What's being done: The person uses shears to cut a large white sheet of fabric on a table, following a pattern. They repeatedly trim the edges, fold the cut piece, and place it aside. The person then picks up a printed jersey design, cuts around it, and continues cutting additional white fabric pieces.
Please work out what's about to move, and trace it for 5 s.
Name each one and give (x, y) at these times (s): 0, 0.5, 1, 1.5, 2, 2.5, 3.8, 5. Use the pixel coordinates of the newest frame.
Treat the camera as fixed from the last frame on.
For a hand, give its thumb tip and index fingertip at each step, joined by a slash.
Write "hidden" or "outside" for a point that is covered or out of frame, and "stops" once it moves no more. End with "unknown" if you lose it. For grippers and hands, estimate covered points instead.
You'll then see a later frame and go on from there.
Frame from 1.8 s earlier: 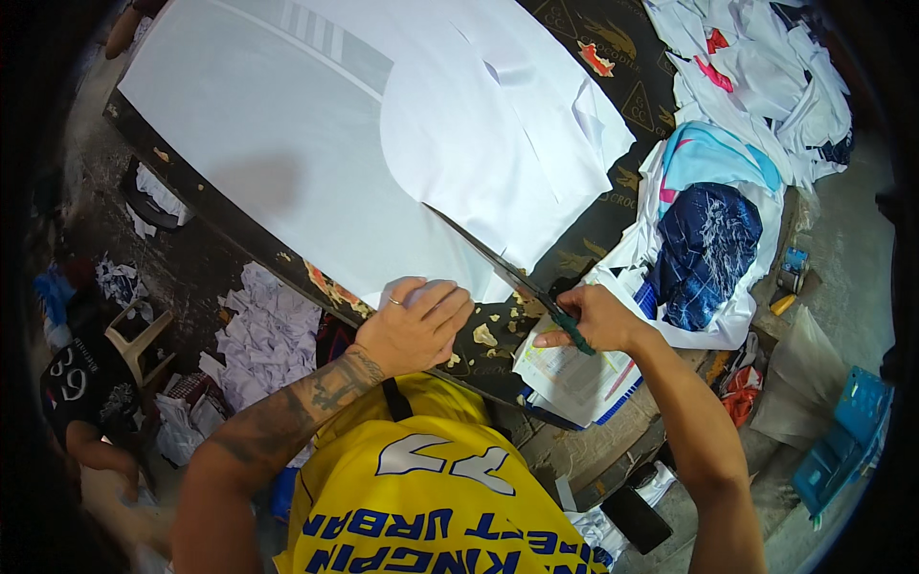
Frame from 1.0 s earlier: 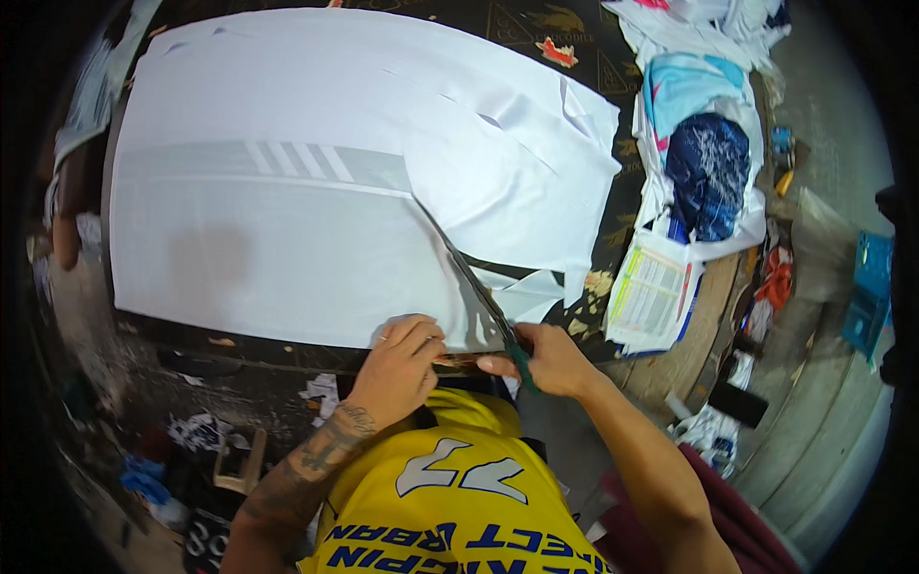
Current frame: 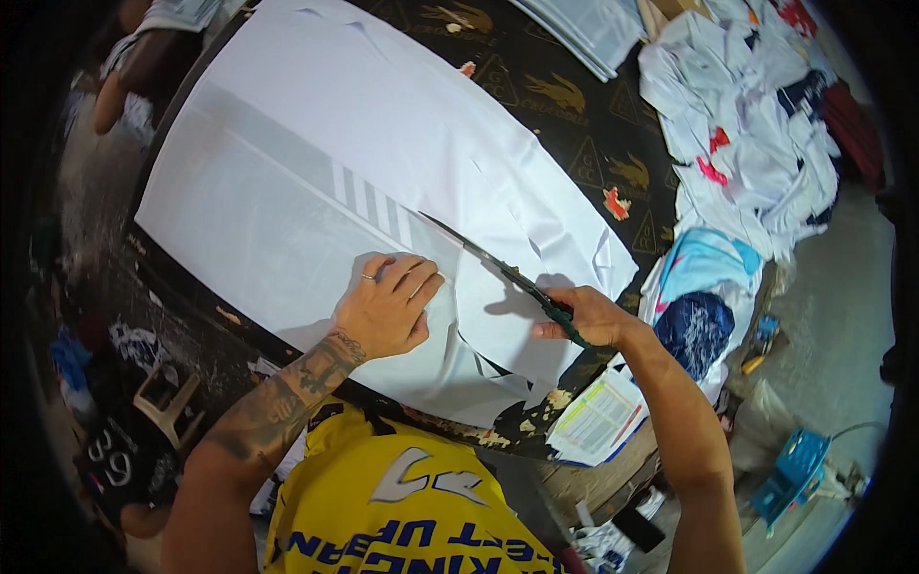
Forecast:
large green-handled shears: (514, 276) (483, 253) (423, 201) (374, 164) (310, 121) (368, 131) (407, 456) (375, 432)
white fabric panel with faint stripes: (337, 237) (344, 235) (338, 220) (341, 219) (357, 222) stops
left hand: (419, 315)/(435, 279) (425, 317)/(440, 282) (437, 328)/(450, 290) (445, 334)/(456, 293) (445, 336)/(460, 300) (322, 154)/(309, 109) outside (429, 403)/(441, 396)
right hand: (531, 338)/(556, 323) (493, 314)/(538, 304) (433, 267)/(490, 260) (379, 221)/(439, 213) (306, 172)/(373, 159) (349, 204)/(408, 223) (356, 461)/(342, 479) (319, 442)/(323, 447)

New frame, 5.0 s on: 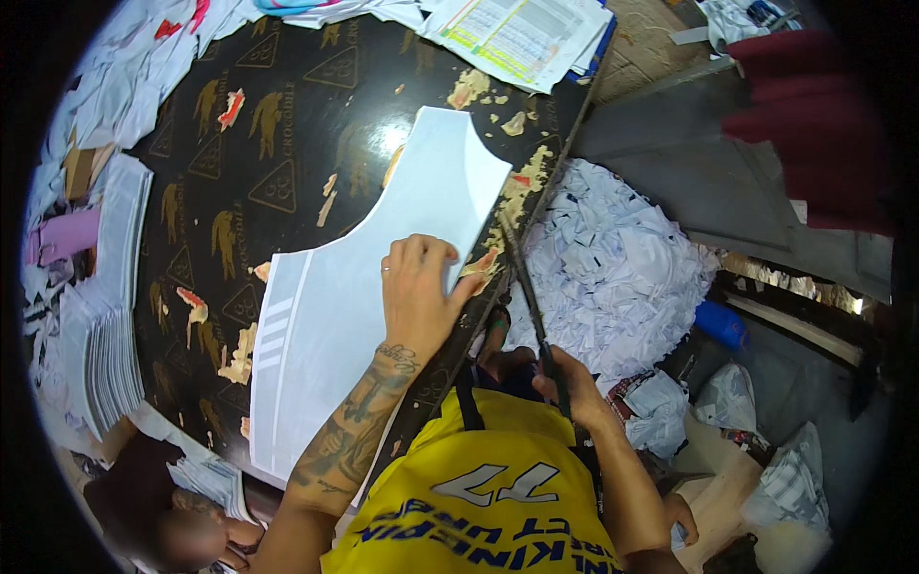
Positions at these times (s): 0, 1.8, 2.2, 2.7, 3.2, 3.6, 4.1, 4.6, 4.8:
large green-handled shears: (534, 313) (466, 242) (536, 130) (481, 109) (527, 123) (589, 151) (528, 196) (501, 207) (486, 211)
white fabric panel with faint stripes: (359, 301) (367, 322) (375, 324) (368, 303) (321, 327) (321, 337) (338, 336) (339, 336) (343, 330)
left hand: (465, 271)/(455, 258) (418, 296)/(411, 262) (498, 195)/(486, 181) (316, 407)/(289, 441) (458, 214)/(447, 208) (387, 343)/(383, 349) (494, 262)/(476, 253) (495, 267)/(478, 253) (501, 266)/(481, 251)
right hand: (532, 381)/(541, 376) (429, 285)/(461, 314) (546, 187)/(576, 189) (529, 151)/(562, 138) (587, 162)/(612, 146) (633, 169)/(630, 154) (592, 212)/(595, 191) (565, 233)/(587, 195) (552, 238)/(569, 203)

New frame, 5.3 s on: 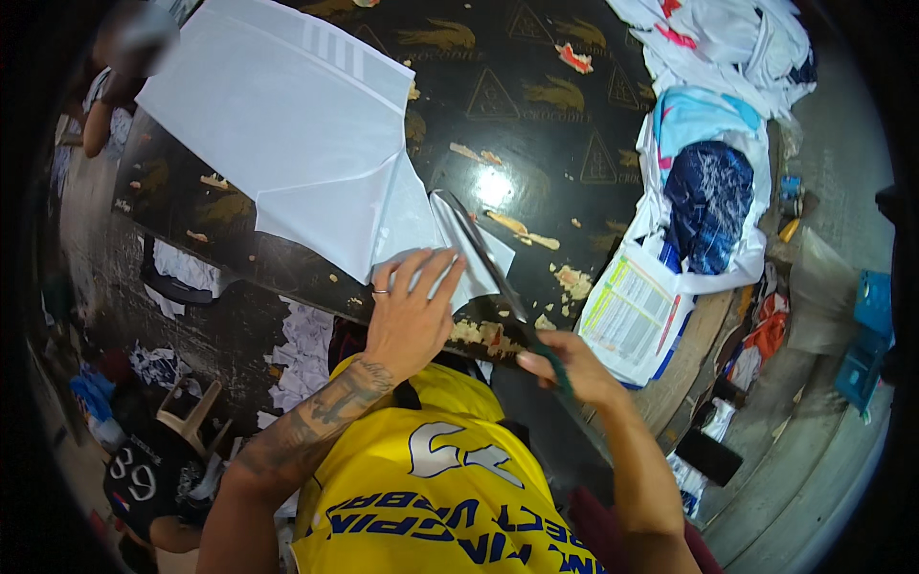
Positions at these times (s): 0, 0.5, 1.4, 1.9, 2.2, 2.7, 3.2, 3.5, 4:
large green-handled shears: (505, 291) (528, 279) (443, 247) (424, 248) (413, 230) (397, 211) (392, 198) (389, 198) (437, 170)
white fabric panel with faint stripes: (316, 143) (321, 160) (286, 119) (289, 110) (281, 111) (284, 109) (280, 100) stops
left hand: (441, 310)/(455, 268) (454, 315)/(474, 274) (398, 236)/(400, 224) (380, 241)/(386, 217) (374, 244)/(384, 221) (352, 242)/(377, 220) (329, 187)/(359, 148) (328, 192)/(358, 152) (336, 179)/(361, 140)
right hand: (514, 358)/(528, 364) (540, 332)/(560, 325) (430, 317)/(462, 329) (399, 312)/(424, 327) (383, 294)/(406, 316) (360, 270)/(383, 296) (350, 260)/(369, 284) (342, 255)/(363, 281) (405, 236)/(419, 270)

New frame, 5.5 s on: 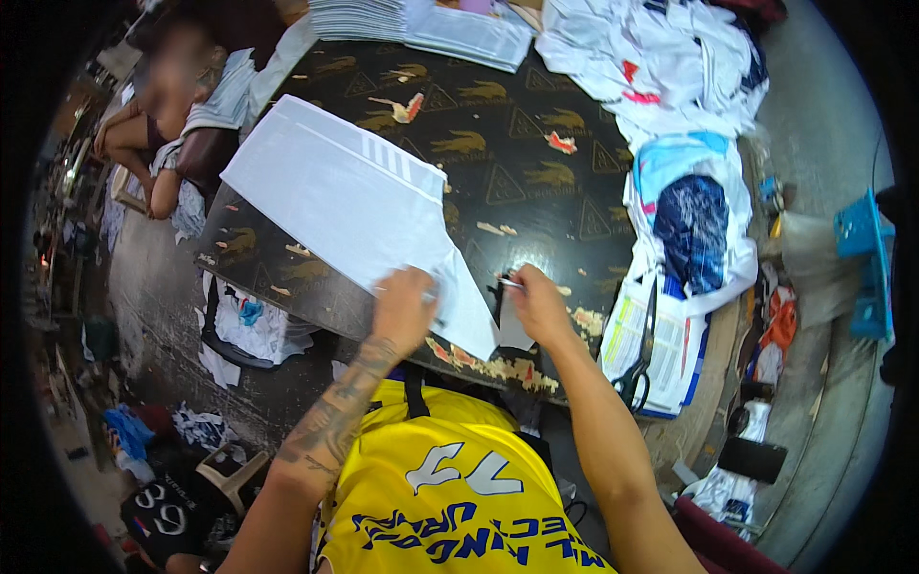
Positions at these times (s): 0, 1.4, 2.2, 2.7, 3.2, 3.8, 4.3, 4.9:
white fabric panel with faint stripes: (359, 208) (361, 218) (332, 210) (307, 179) outside outside stops
small white fabric offcut: (514, 316) (344, 218) hidden hidden hidden hidden hidden hidden
white sheet with navy number 16 jersey print: hidden hidden hidden hidden outside outside (668, 2) (445, 42)
left hand: (433, 304)/(426, 287) (460, 338)/(455, 323) (337, 314)/(322, 302) (255, 179)/(247, 175) outside (389, 77)/(388, 70) (438, 123)/(431, 93) (415, 198)/(457, 169)
right hand: (512, 287)/(519, 284) (524, 314)/(530, 312) (431, 230)/(451, 218) (353, 134)/(369, 131) outside (578, 33)/(592, 38) (692, 73)/(710, 82) (524, 217)/(545, 181)

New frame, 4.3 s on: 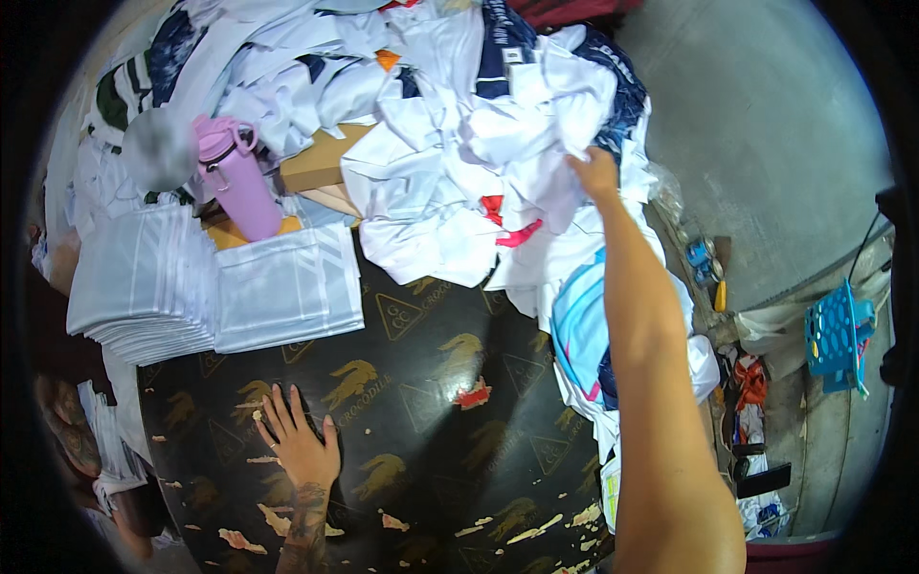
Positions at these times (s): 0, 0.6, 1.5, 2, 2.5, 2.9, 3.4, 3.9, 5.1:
large green-handled shears: (637, 489) (637, 489) (637, 489) (637, 489) (637, 489) (631, 471) (637, 561) outside outside
white sheet with navy number 16 jersey print: (553, 115) outside outside (307, 556) (360, 489) (398, 564) outside outside outside
left hand: (323, 421)/(290, 389) outside outside (228, 499)/(183, 474) (214, 452)/(177, 428) outside outside outside outside
right hand: (565, 152)/(587, 147) outside outside/(489, 567) (461, 564)/(477, 518) (555, 499)/(581, 468) (632, 507)/(643, 492) (623, 573)/(622, 558) outside outside

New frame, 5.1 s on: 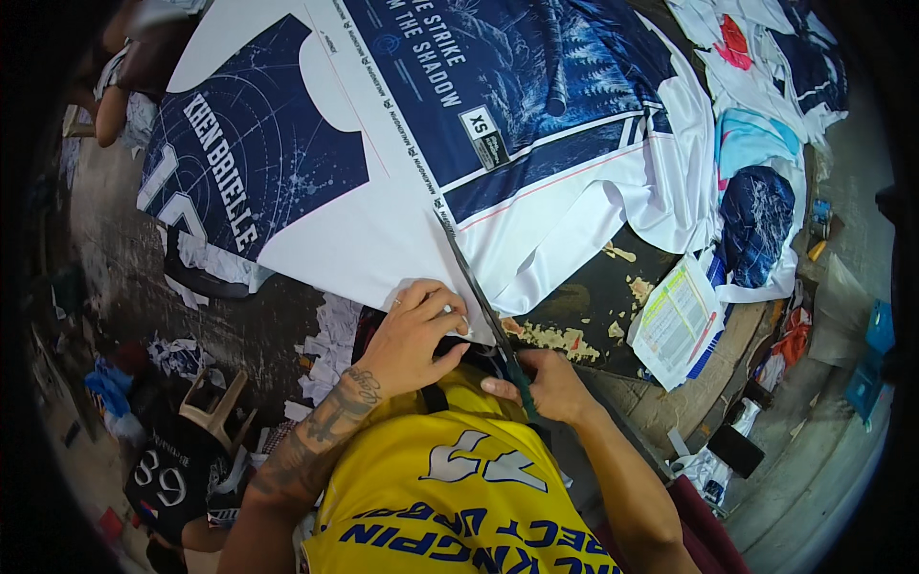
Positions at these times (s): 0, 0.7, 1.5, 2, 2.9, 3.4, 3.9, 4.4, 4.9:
large green-handled shears: (488, 313) (431, 197) (354, 51) outside (682, 346) (694, 335) stops
white sheet with navy number 16 jersey print: (395, 158) (373, 122) (368, 120) (271, 88) (231, 145) (235, 212) (367, 146) (402, 160) (416, 101)
left hand: (460, 349)/(459, 333) (454, 355)/(453, 341) (467, 331)/(468, 343) (266, 8)/(247, 4) (394, 261)/(398, 247) (256, 252)/(266, 213) (276, 50)/(277, 6) (283, 56)/(271, 21) outside
right hand: (479, 382)/(504, 375) (418, 278)/(463, 287) (325, 112)/(386, 143) outside/(337, 26) (643, 347)/(661, 342) (720, 94)/(740, 62) (574, 298)/(580, 292) (579, 207)/(616, 183) (601, 97)/(638, 82)

